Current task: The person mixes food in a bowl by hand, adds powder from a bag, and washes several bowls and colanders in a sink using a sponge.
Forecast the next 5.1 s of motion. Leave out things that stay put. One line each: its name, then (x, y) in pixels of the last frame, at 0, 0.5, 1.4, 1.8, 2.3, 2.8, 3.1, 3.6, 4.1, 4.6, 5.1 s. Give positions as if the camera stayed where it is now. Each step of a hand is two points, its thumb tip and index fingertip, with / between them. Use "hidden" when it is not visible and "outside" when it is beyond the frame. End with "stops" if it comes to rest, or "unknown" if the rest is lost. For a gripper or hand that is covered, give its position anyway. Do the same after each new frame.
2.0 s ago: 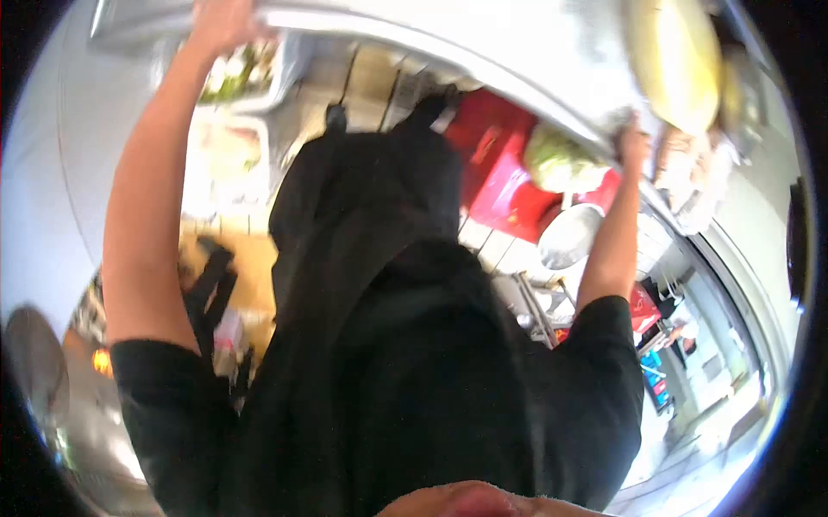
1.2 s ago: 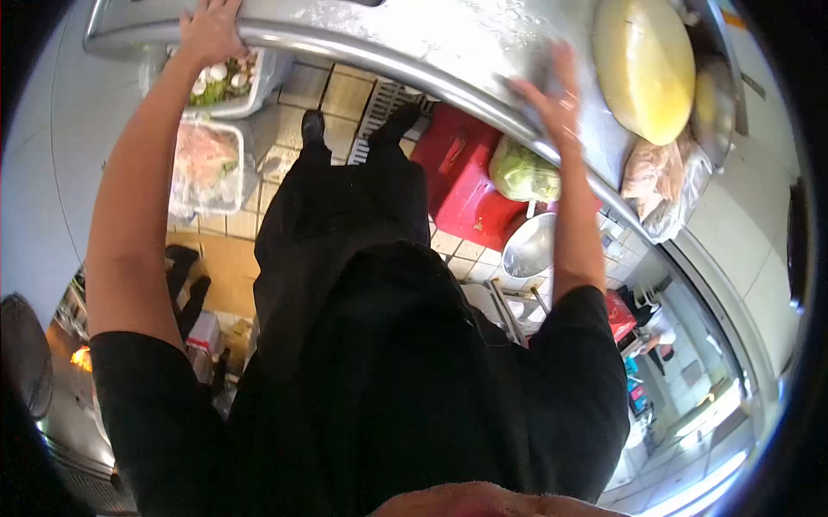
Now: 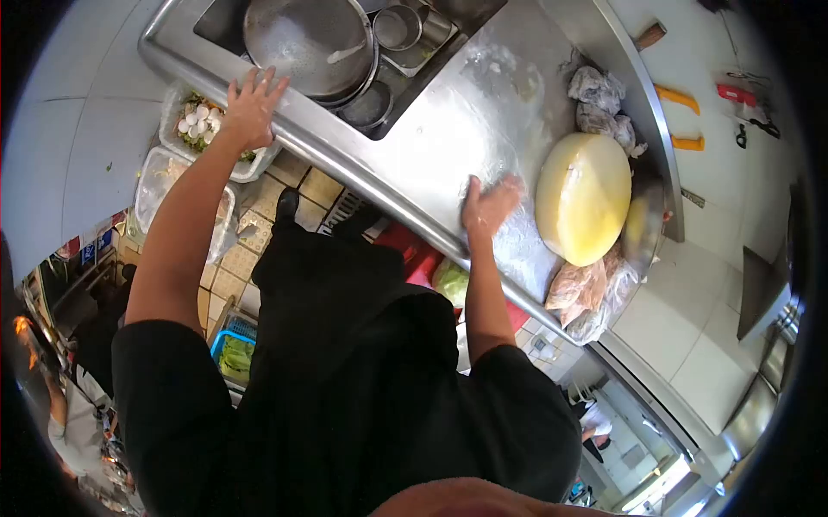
large steel colander: (308, 41) (308, 41) (308, 41) (308, 41) (308, 41) (308, 41) (308, 41) (308, 41) (308, 41) outside (384, 21)
blue and green sponge: hidden hidden hidden hidden outside outside outside outside outside (435, 67) outside
right hand: (472, 178)/(512, 171) (463, 48)/(498, 47) (426, 54)/(475, 37) (476, 49)/(473, 50) outside outside outside outside outside (437, 57)/(432, 56) outside

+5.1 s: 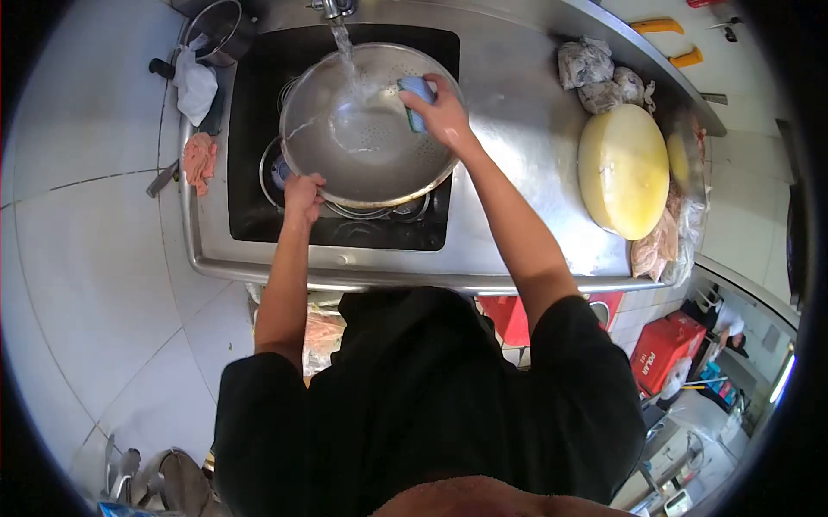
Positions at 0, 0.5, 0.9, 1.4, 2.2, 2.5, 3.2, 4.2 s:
large steel colander: (373, 125) (374, 127) (375, 127) (367, 146) (337, 126) (322, 126) (335, 130) (350, 106)
blue and green sponge: (415, 101) (308, 134) (337, 81) (372, 104) (297, 167) (351, 172) (328, 97) (382, 51)
left hand: (320, 179)/(317, 169) (328, 189)/(320, 185) (325, 186)/(319, 177) (312, 195)/(308, 180) (292, 181)/(285, 167) (263, 162)/(262, 157) (310, 170)/(319, 140) (343, 138)/(348, 116)
right hand: (413, 99)/(428, 82) (316, 142)/(318, 131) (340, 92)/(341, 77) (363, 115)/(358, 100) (301, 173)/(306, 159) (360, 180)/(347, 159) (333, 103)/(335, 73) (377, 58)/(390, 49)

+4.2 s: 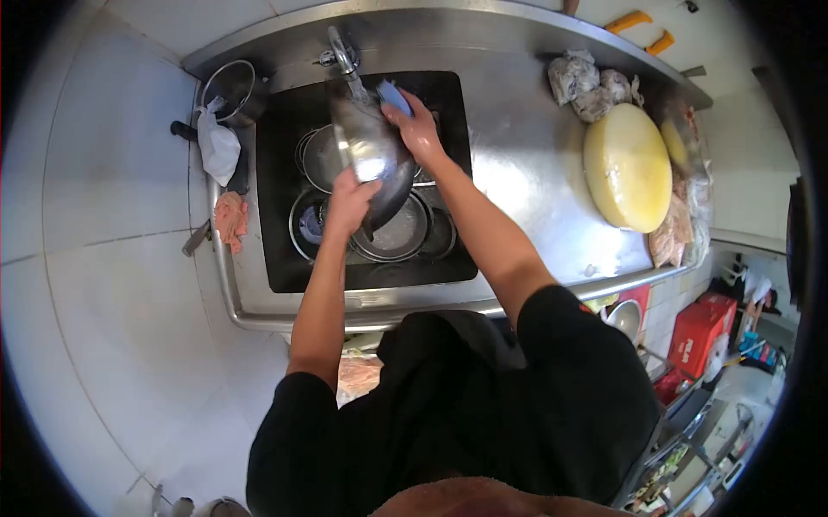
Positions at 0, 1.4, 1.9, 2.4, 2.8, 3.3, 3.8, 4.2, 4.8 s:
blue and green sponge: (395, 100) (544, 211) stops
steel mixing bowl: (323, 158) (323, 158) (323, 158) (323, 158) (323, 158) (323, 158) (353, 148) (356, 133) (361, 144)

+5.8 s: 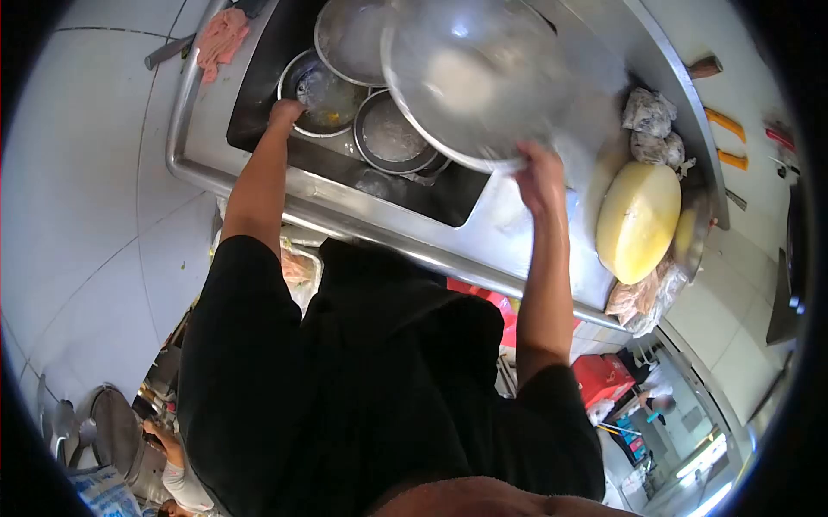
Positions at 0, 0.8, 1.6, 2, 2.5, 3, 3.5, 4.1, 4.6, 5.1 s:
blue and green sponge: (558, 203) (561, 199) (462, 17) (454, 6) (408, 46) outside outside (531, 72) (581, 212) (581, 212)
steel mixing bowl: (476, 78) (367, 15) stops
small perforated steel bowl: (321, 93) (293, 90) (462, 47) (473, 62) (449, 43) (472, 50) (432, 33) (459, 45) (591, 138) (592, 136)
left hand: (308, 101)/(295, 104) (273, 83)/(276, 64) (415, 66)/(408, 49) (417, 76)/(411, 64) (396, 57)/(397, 50) (457, 5)/(467, 12) (426, 3)/outside (481, 43)/(485, 40) (557, 163)/(562, 162) outside
right hand: (522, 144)/(517, 144) (540, 200)/(570, 188) (455, 22)/(475, 7) (455, 18)/(455, 1) (408, 62)/(407, 43) outside outside (515, 75)/(526, 71) (613, 206)/(623, 206) (456, 71)/(457, 61)

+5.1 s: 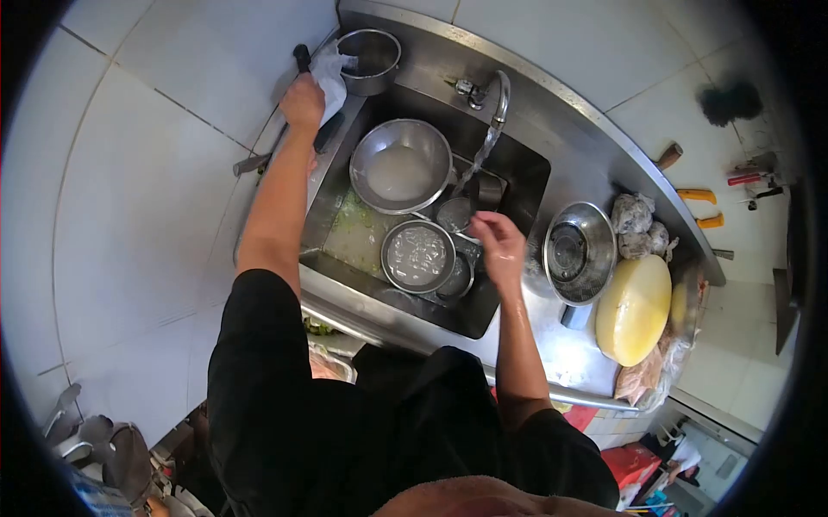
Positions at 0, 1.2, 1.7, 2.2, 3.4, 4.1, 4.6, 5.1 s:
curved steel faucet spout: (503, 88) (503, 88) (503, 88) (503, 88) (501, 79) (459, 54) (433, 40) (453, 38)
plastic bag of white powder: (329, 83) (330, 65) (332, 68) (334, 73) (318, 85) (319, 101) (330, 99) (330, 99)
left hand: (315, 83)/(307, 83) (333, 30)/(328, 34) (337, 24)/(335, 30) (340, 29)/(336, 35) (295, 61)/(299, 69) (296, 107)/(277, 97) (375, 193)/(373, 180) (392, 54)/(381, 45)
right hand: (479, 224)/(479, 216) (354, 70)/(338, 78) (356, 68)/(341, 76) (352, 72)/(341, 80) (489, 105)/(493, 108) (433, 17)/(405, 37) (434, 21)/(421, 30) (521, 161)/(493, 161)

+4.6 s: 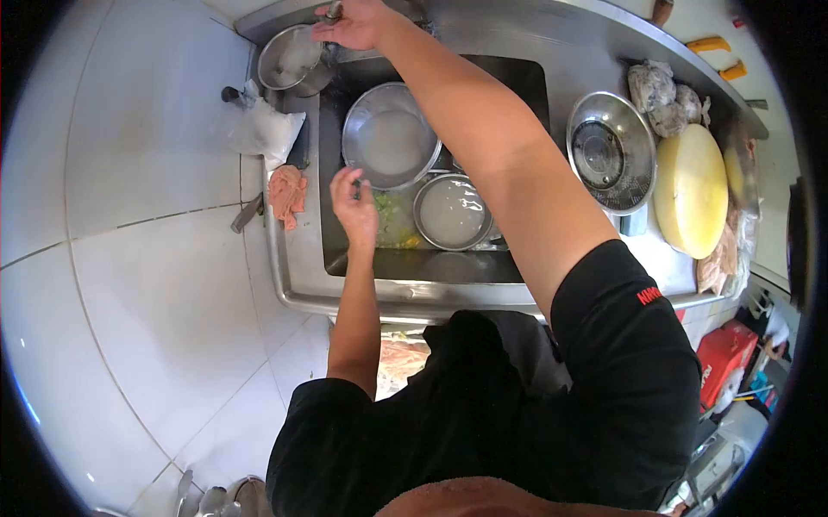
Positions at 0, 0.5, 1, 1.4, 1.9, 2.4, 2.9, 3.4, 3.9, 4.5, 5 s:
curved steel faucet spout: (339, 6) outside outside outside outside outside outside hidden hidden outside outside
left hand: (367, 185)/(358, 174) (306, 44)/(292, 43) (289, 22)/(299, 22) (340, 10)/(334, 7) (370, 5)/outside outside (317, 13)/(333, 15) (327, 86)/(299, 68) (381, 127)/(358, 110) (429, 170)/(424, 166) (425, 167)/(421, 161)
right hand: outside/(318, 6) (492, 86)/(464, 98) (546, 145)/(518, 144) (641, 288)/(636, 282) (629, 301)/(628, 302) (623, 294)/(623, 291) (448, 46)/(422, 58) outside/(319, 22) (338, 1)/(326, 24) (341, 1)/(327, 28) (481, 107)/(478, 99)

